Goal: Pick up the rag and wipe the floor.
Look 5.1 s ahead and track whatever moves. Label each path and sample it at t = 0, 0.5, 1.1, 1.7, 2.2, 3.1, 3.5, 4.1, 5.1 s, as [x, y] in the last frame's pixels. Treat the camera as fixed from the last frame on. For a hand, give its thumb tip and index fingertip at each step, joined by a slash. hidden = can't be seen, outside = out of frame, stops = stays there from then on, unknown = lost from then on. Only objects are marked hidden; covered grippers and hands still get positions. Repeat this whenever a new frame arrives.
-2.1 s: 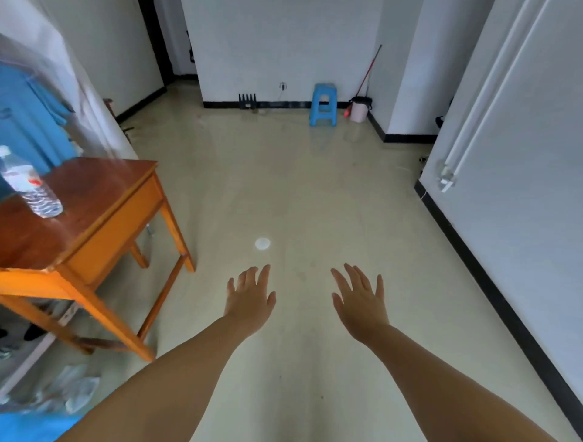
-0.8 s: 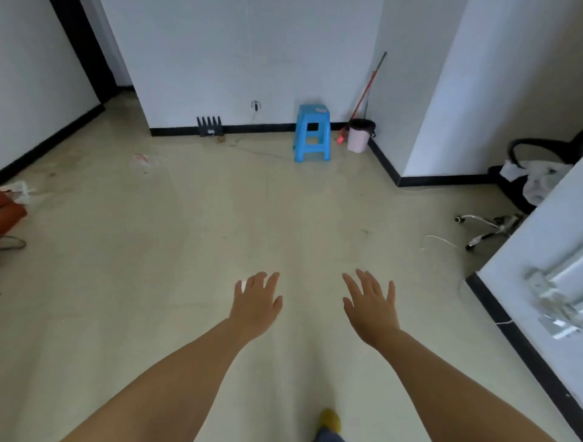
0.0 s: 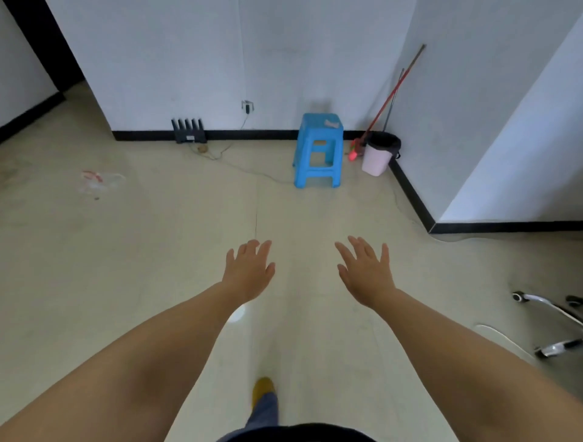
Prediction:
small pale lavender rag: [332, 124] [332, 124] [332, 124] [332, 124] [328, 128] [321, 118] [356, 129] [386, 219] outside
left hand: [271, 261]/[268, 240] [306, 156]/[305, 146] [319, 113]/[317, 108] [320, 107]/[317, 105] [320, 135]/[320, 130] [329, 127]/[324, 132] [399, 154]/[395, 163] [458, 244]/[453, 255] outside
right hand: [341, 262]/[339, 240] [354, 163]/[356, 152] [348, 117]/[348, 112] [335, 109]/[333, 109] [332, 133]/[328, 127] [323, 119]/[319, 121] [355, 132]/[351, 136] [383, 222]/[382, 231] outside

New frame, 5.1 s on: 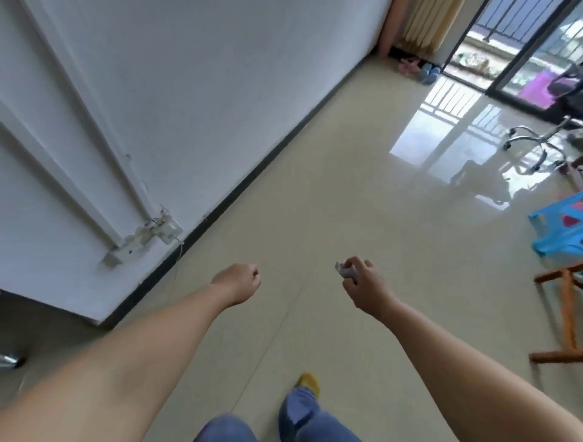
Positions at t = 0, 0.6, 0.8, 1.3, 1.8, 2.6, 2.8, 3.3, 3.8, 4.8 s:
small pale lavender rag: [346, 271] [271, 196] [255, 218] [229, 270] [238, 218] [198, 262] [222, 291] [221, 261] [261, 224] [245, 246]
left hand: [255, 274]/[253, 280] [239, 228]/[241, 235] [239, 246]/[242, 250] [221, 279]/[211, 278] [220, 276]/[211, 275] [192, 287]/[190, 283] [190, 290]/[189, 282] [204, 271]/[197, 268] [213, 271]/[206, 268] [222, 265]/[216, 257]
right hand: [347, 279]/[344, 267] [276, 198]/[269, 197] [259, 218]/[252, 217] [238, 273]/[228, 275] [234, 223]/[233, 214] [198, 270]/[189, 264] [232, 298]/[221, 302] [223, 271]/[214, 266] [255, 229]/[254, 222] [249, 252]/[242, 253]

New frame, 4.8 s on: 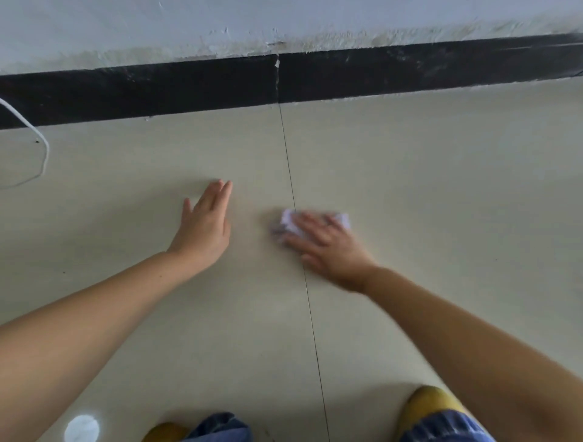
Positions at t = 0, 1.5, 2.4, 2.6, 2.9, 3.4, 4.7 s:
small pale lavender rag: [310, 224] [411, 128] [466, 203] [336, 222] [470, 247] [358, 301] [399, 157]
left hand: [219, 216]/[225, 184] [213, 233]/[224, 207] [218, 205]/[230, 181] [234, 211]/[234, 193] [330, 246]/[325, 210] [343, 229]/[327, 206] [351, 246]/[333, 218]
right hand: [303, 249]/[291, 230] [398, 139]/[398, 115] [438, 200]/[457, 184] [312, 244]/[314, 216] [455, 265]/[448, 236] [368, 334]/[342, 315] [380, 175]/[377, 146]

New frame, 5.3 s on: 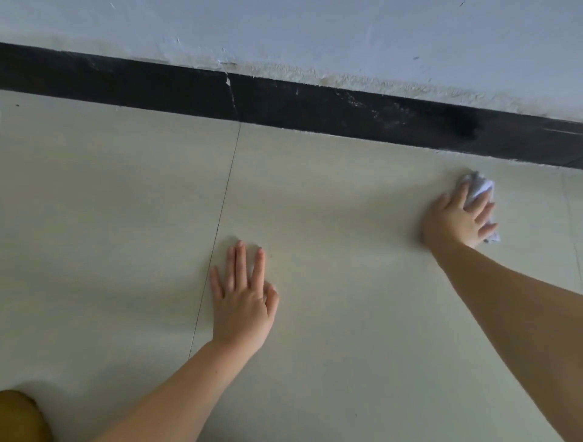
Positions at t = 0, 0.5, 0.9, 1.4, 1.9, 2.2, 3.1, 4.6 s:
small pale lavender rag: [481, 202] [336, 171] [564, 234] outside [335, 337] outside [532, 352] [473, 223]
left hand: [265, 287]/[256, 253] [290, 287]/[282, 254] [353, 292]/[341, 263] [335, 286]/[343, 253] [337, 268]/[342, 240] [341, 275]/[342, 247] [375, 285]/[373, 259] [287, 252]/[282, 230]
right hand: [445, 200]/[461, 184] [329, 192]/[316, 166] [525, 224]/[550, 208] [573, 268]/outside [336, 377]/[320, 344] outside [481, 349]/[501, 329] [433, 235]/[454, 208]

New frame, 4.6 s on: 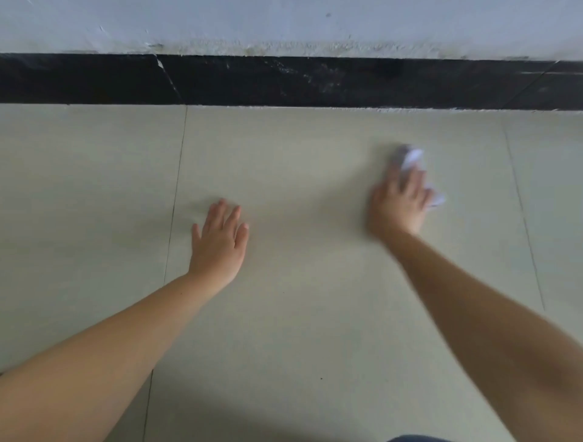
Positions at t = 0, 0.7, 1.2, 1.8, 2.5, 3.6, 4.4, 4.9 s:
small pale lavender rag: [416, 173] [534, 198] [430, 139] [366, 188] [369, 268] outside [436, 208] outside
left hand: [241, 223]/[237, 203] [330, 226]/[319, 196] [348, 263]/[319, 201] [346, 267]/[317, 202] [338, 234]/[319, 203] [410, 246]/[397, 217] [409, 236]/[393, 202] [437, 233]/[408, 208]
right hand: [382, 190]/[399, 162] [497, 189]/[511, 178] [422, 163]/[411, 147] [374, 215]/[357, 203] [369, 308]/[355, 272] [545, 270]/[566, 255] [423, 237]/[416, 207] [567, 175]/outside

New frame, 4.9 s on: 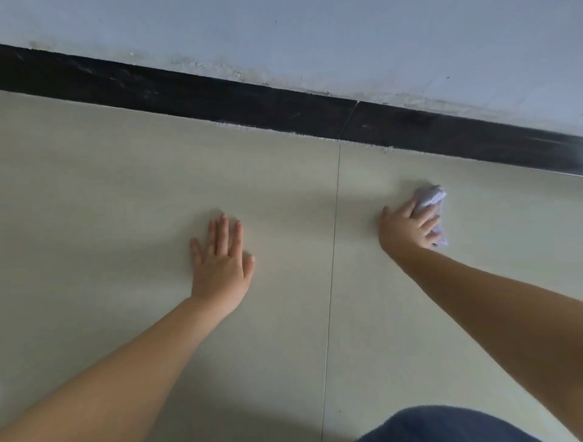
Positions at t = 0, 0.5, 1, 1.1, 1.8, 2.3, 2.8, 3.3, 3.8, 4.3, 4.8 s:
small pale lavender rag: [432, 211] [368, 175] [218, 201] [193, 267] [194, 310] [455, 201] [212, 254] [360, 208] [530, 286] [383, 334] [349, 278]
left hand: [250, 255]/[234, 228] [265, 292]/[261, 264] [177, 259]/[156, 237] [153, 252]/[130, 230] [226, 243]/[208, 220] [253, 274]/[240, 249] [185, 251]/[164, 220] [232, 261]/[218, 230] [300, 276]/[297, 244] [298, 276]/[290, 245] [311, 267]/[293, 239]
right hand: [391, 212]/[417, 203] [356, 194]/[356, 163] [200, 238]/[200, 206] [170, 328]/[154, 295] [210, 350]/[193, 322] [419, 193]/[436, 189] [217, 307]/[195, 288] [339, 238]/[345, 208] [492, 276]/[506, 264] [387, 375]/[376, 344] [330, 319]/[328, 288]

